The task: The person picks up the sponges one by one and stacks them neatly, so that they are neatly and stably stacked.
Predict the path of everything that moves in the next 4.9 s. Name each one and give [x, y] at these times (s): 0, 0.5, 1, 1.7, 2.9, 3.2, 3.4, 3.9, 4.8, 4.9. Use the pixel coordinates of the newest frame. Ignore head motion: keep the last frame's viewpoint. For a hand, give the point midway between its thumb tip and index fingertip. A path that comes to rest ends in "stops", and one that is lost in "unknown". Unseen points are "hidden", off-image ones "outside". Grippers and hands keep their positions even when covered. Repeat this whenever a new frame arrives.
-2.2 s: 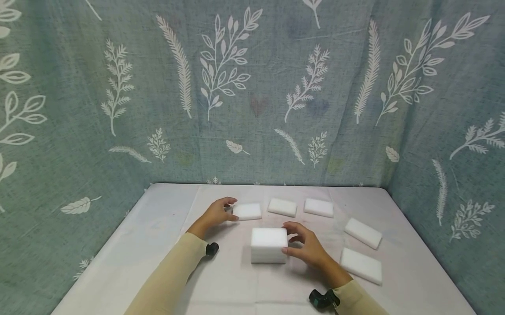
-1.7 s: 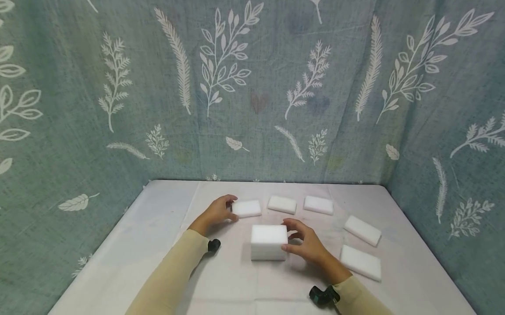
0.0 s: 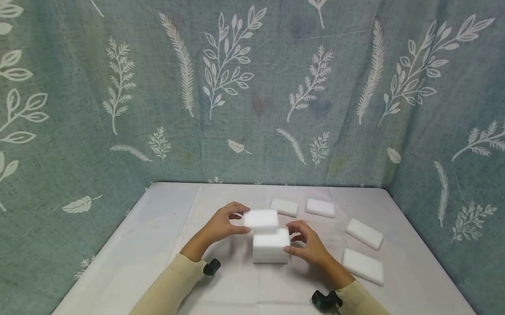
white rectangular sponge: [261, 220] [266, 227] [271, 230] [272, 232] stops
left hand: [241, 219] [246, 226] [250, 228] [250, 231] stops
right hand: [276, 236] [276, 234] [277, 232] [276, 233] [276, 234] [276, 234] [276, 234] [278, 233] [285, 205] [285, 203]

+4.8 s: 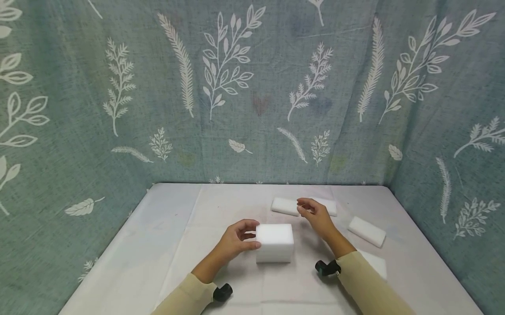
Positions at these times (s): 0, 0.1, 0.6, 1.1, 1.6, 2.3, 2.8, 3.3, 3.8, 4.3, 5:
white rectangular sponge: [286, 206] [286, 206] [286, 206] [286, 206] [285, 206] [285, 206] [285, 207] [286, 208] [286, 212] [283, 219] [279, 225]
right hand: [287, 204] [287, 202] [286, 201] [284, 201] [282, 205] [281, 207] [282, 208] [283, 211] [283, 215] [281, 222] [278, 227]

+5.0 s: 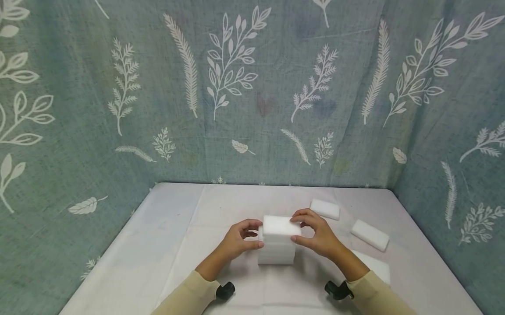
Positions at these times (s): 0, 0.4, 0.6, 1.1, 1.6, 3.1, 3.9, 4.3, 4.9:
right hand: [280, 229] [279, 231] [278, 232] [277, 233] [277, 233] [278, 233] [284, 232] [291, 230] [305, 221]

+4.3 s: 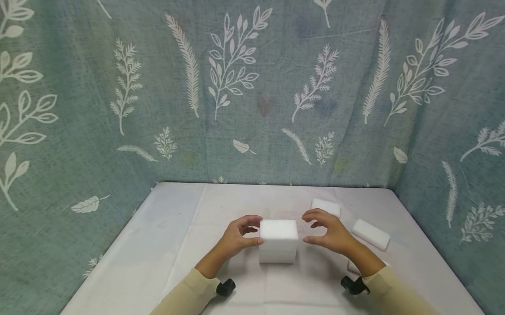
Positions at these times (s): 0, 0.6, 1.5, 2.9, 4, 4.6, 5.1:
right hand: [292, 229] [306, 220] [315, 210] [320, 211] [316, 209] stops

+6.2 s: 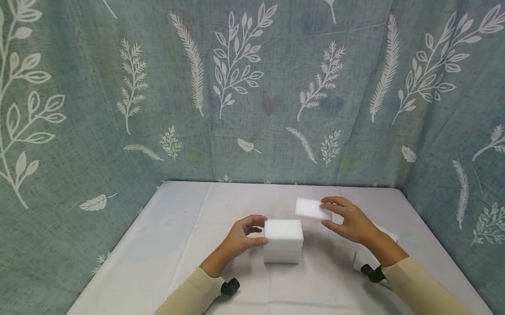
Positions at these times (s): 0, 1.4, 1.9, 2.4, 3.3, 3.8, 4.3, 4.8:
white rectangular sponge: [313, 209] [300, 217] [293, 220] [288, 223] [285, 225] stops
right hand: [312, 214] [299, 221] [292, 223] [287, 225] stops

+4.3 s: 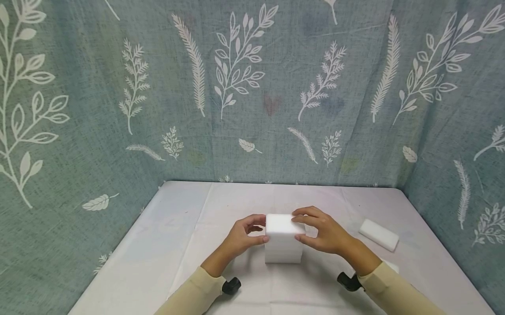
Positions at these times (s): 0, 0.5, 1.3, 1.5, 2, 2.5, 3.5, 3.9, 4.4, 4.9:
white rectangular sponge: [380, 234] [380, 234] [380, 234] [380, 234] [380, 234] [380, 234] [380, 234] [380, 234] [379, 236] [372, 226]
right hand: [284, 228] [285, 226] [304, 223] [309, 224] [328, 224] [348, 225] [369, 233] [372, 237] [375, 238] [368, 232]

